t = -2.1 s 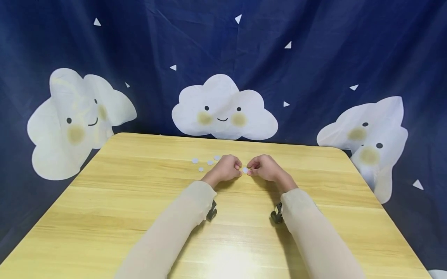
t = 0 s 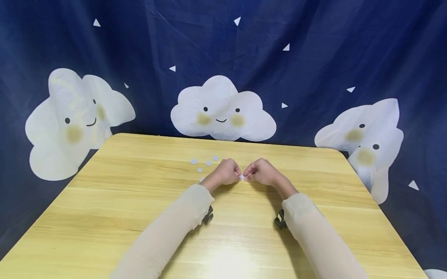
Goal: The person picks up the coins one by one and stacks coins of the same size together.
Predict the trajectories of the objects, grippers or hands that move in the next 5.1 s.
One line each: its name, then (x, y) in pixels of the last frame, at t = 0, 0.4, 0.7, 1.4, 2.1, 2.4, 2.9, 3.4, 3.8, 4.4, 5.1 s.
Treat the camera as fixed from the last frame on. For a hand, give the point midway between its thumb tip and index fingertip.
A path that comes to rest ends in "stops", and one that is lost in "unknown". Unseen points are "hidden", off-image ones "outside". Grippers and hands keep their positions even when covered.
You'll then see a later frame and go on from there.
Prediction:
large silver coin: (242, 177) (241, 180) (240, 183) (239, 190) stops
left hand: (239, 179) (238, 182) (237, 185) (236, 192) (236, 195) (234, 193) (215, 171) (201, 163) (204, 160) (211, 159) (214, 160)
right hand: (244, 179) (243, 182) (243, 185) (241, 192) (242, 196) stops

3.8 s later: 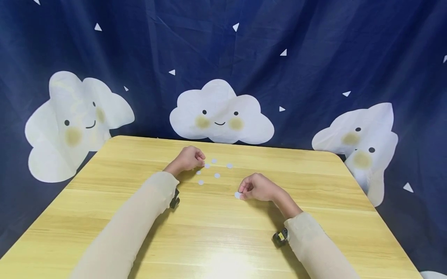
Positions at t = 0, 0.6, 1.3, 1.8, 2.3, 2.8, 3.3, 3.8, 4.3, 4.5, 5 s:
large silver coin: (214, 160) (214, 160) (214, 161) (214, 161) (216, 160) (217, 161) (219, 168) (226, 178) (232, 189) (234, 192) (235, 193)
left hand: (202, 163) (210, 162) (213, 162) (212, 162) (215, 160) (215, 160) (217, 168) (223, 177) (230, 189) (231, 193) (233, 194)

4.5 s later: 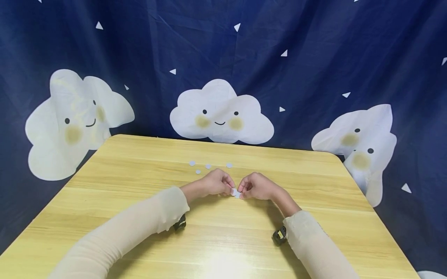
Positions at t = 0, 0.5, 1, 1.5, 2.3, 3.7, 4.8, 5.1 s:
left hand: (231, 192) (233, 194) (233, 194) (231, 197) (231, 197) (234, 197) (228, 169) (228, 166)

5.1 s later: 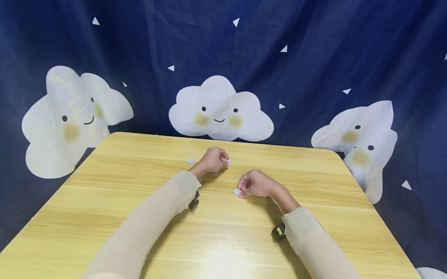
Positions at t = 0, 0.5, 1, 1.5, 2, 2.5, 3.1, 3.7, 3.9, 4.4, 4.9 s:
large silver coin: (229, 163) (229, 163) (229, 163) (229, 163) (230, 163) (227, 163) (228, 167) (231, 180) (232, 184) (235, 189) (236, 191)
left hand: (227, 164) (227, 163) (228, 165) (228, 165) (229, 165) (225, 163) (226, 167) (229, 179) (230, 184) (231, 190) (232, 192)

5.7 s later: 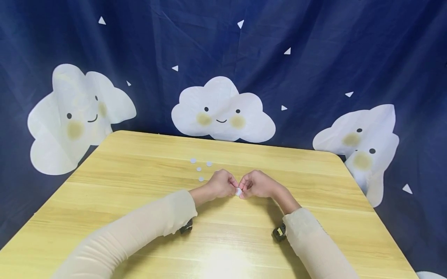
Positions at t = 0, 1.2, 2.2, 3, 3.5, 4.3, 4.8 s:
left hand: (235, 193) (233, 192) (233, 195) (230, 190) (201, 162) (192, 160) (191, 162)

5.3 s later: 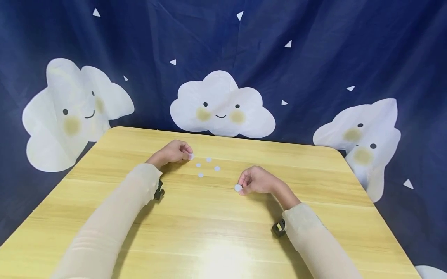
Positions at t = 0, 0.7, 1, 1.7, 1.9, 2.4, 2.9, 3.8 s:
large silver coin: (191, 157) (190, 155) (197, 158) (213, 167) (217, 170) (229, 180) (236, 186) (239, 187)
left hand: (189, 156) (188, 154) (194, 157) (209, 167) (214, 170) (227, 180) (233, 186) (235, 188)

